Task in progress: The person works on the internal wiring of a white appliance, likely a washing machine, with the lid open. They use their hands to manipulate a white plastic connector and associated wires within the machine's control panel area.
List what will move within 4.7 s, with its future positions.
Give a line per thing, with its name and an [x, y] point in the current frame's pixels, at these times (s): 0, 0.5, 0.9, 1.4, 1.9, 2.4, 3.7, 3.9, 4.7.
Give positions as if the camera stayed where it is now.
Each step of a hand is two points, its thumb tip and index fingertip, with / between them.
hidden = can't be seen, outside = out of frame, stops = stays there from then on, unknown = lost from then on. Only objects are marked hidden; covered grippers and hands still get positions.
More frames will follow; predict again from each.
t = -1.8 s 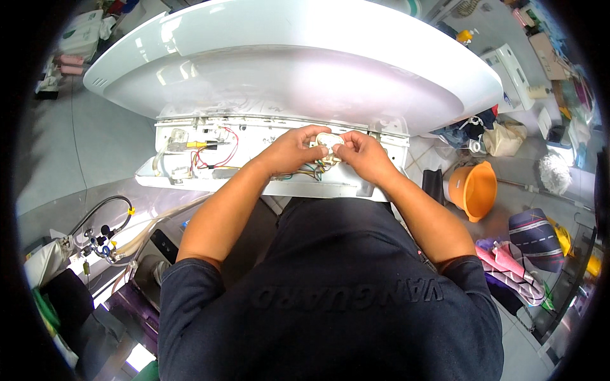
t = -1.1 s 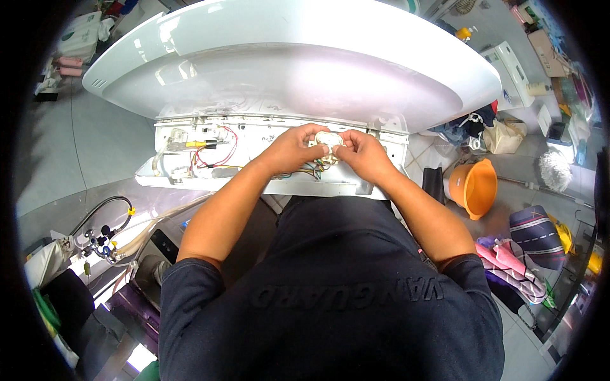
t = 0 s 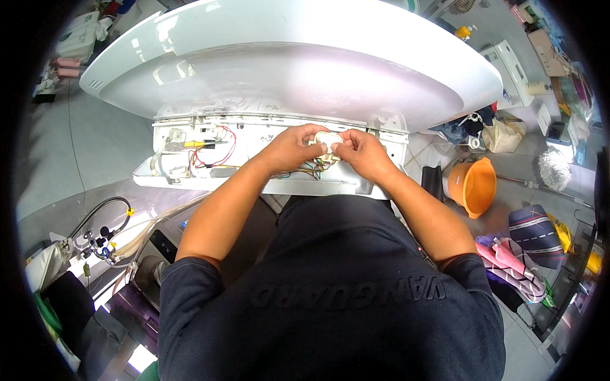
white plastic switch assembly with wires: [328, 143] [329, 143] [329, 144] [330, 146] [330, 147] [326, 149] [314, 152] [313, 154] [323, 146]
left hand: [327, 148]/[329, 134] [328, 149]/[331, 134] [326, 150]/[332, 134] [326, 151]/[337, 136] [328, 152]/[337, 138] [326, 153]/[336, 141] [305, 160]/[318, 145] [303, 164]/[315, 147] [313, 156]/[320, 139]
right hand: [333, 146]/[336, 144] [331, 147]/[336, 146] [333, 149]/[340, 133] [334, 146]/[338, 129] [332, 143]/[334, 131] [332, 145]/[332, 139] [317, 158]/[323, 148] [316, 162]/[322, 151] [328, 154]/[334, 146]

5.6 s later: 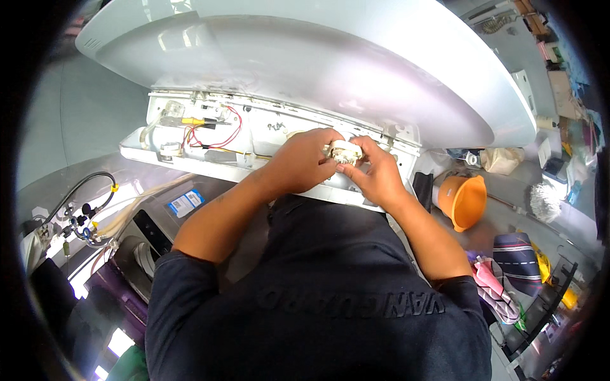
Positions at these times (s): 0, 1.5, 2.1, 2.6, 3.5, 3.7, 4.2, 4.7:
white plastic switch assembly with wires: [344, 152] [349, 165] [349, 167] [349, 168] [344, 165] [342, 162] [337, 160] [344, 163]
left hand: [332, 163]/[339, 144] [337, 179]/[348, 154] [331, 179]/[347, 154] [333, 182]/[346, 157] [334, 178]/[345, 152] [330, 175]/[342, 150] [324, 172]/[337, 148] [326, 172]/[343, 149]
right hand: [339, 167]/[349, 148] [349, 175]/[354, 155] [349, 177]/[353, 156] [349, 178]/[352, 155] [346, 174]/[351, 155] stops

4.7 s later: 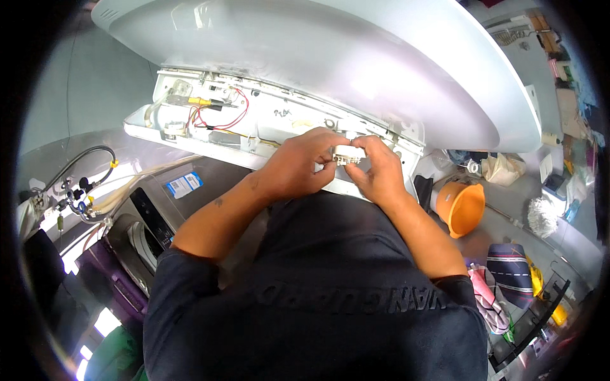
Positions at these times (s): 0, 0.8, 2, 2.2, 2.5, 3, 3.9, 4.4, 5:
white plastic switch assembly with wires: [348, 154] [350, 155] [355, 141] [353, 142] [353, 142] [353, 142] [353, 149] stops
left hand: [329, 162]/[348, 140] [338, 168]/[349, 141] [344, 139]/[342, 124] [340, 135]/[337, 131] [342, 137]/[339, 141] [340, 139]/[334, 140] [339, 149]/[337, 140] [335, 147]/[333, 139] [335, 150]/[340, 128]
right hand: [348, 164]/[354, 144] [350, 164]/[357, 145] [344, 152]/[356, 143] [343, 152]/[355, 144] [342, 153]/[355, 144] stops

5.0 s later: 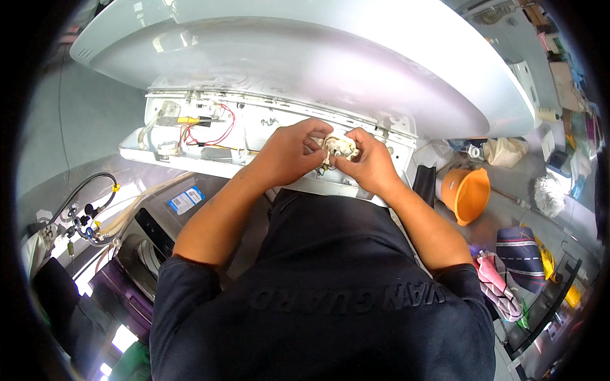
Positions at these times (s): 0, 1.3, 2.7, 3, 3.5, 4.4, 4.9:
white plastic switch assembly with wires: [340, 148] [340, 136] [335, 136] stops
left hand: [324, 153]/[328, 130] [328, 140]/[329, 125] [325, 156]/[335, 119] [324, 152]/[332, 120] [321, 149]/[328, 118] [329, 142]/[328, 123] [329, 136]/[327, 123]
right hand: [332, 159]/[343, 146] [333, 148]/[340, 140] [335, 139]/[338, 140] [345, 129]/[340, 137] stops

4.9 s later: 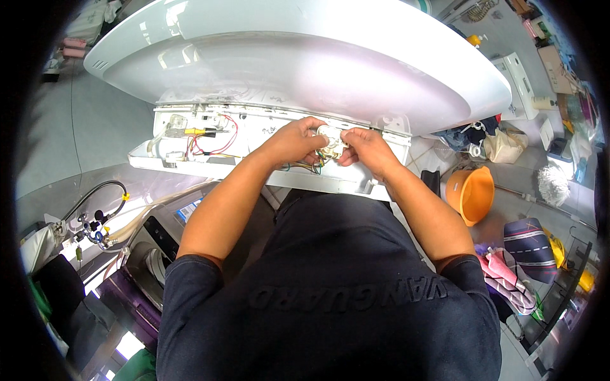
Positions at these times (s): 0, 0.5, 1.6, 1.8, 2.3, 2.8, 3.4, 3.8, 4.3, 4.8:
left hand: [327, 141]/[325, 129] [318, 138]/[312, 122] [328, 145]/[323, 147] [328, 144]/[324, 146] [328, 145]/[322, 147] [328, 144]/[321, 147] [327, 145]/[323, 146] [326, 145]/[323, 145] [322, 138]/[317, 141] [315, 136]/[310, 140]

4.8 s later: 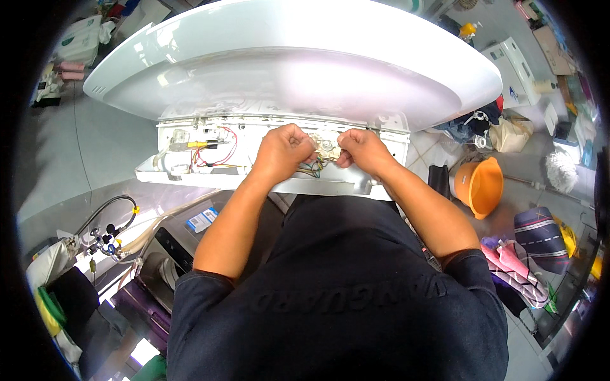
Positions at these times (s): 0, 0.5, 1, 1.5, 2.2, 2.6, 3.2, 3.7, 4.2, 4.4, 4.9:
left hand: [312, 141]/[308, 145] [309, 139]/[316, 130] [319, 146]/[323, 137] [321, 148]/[322, 138] [320, 150]/[318, 144] [325, 150]/[323, 144] [321, 150]/[320, 145] [325, 148]/[324, 146] [326, 147]/[322, 150] [326, 146]/[322, 150] [327, 146]/[326, 143]

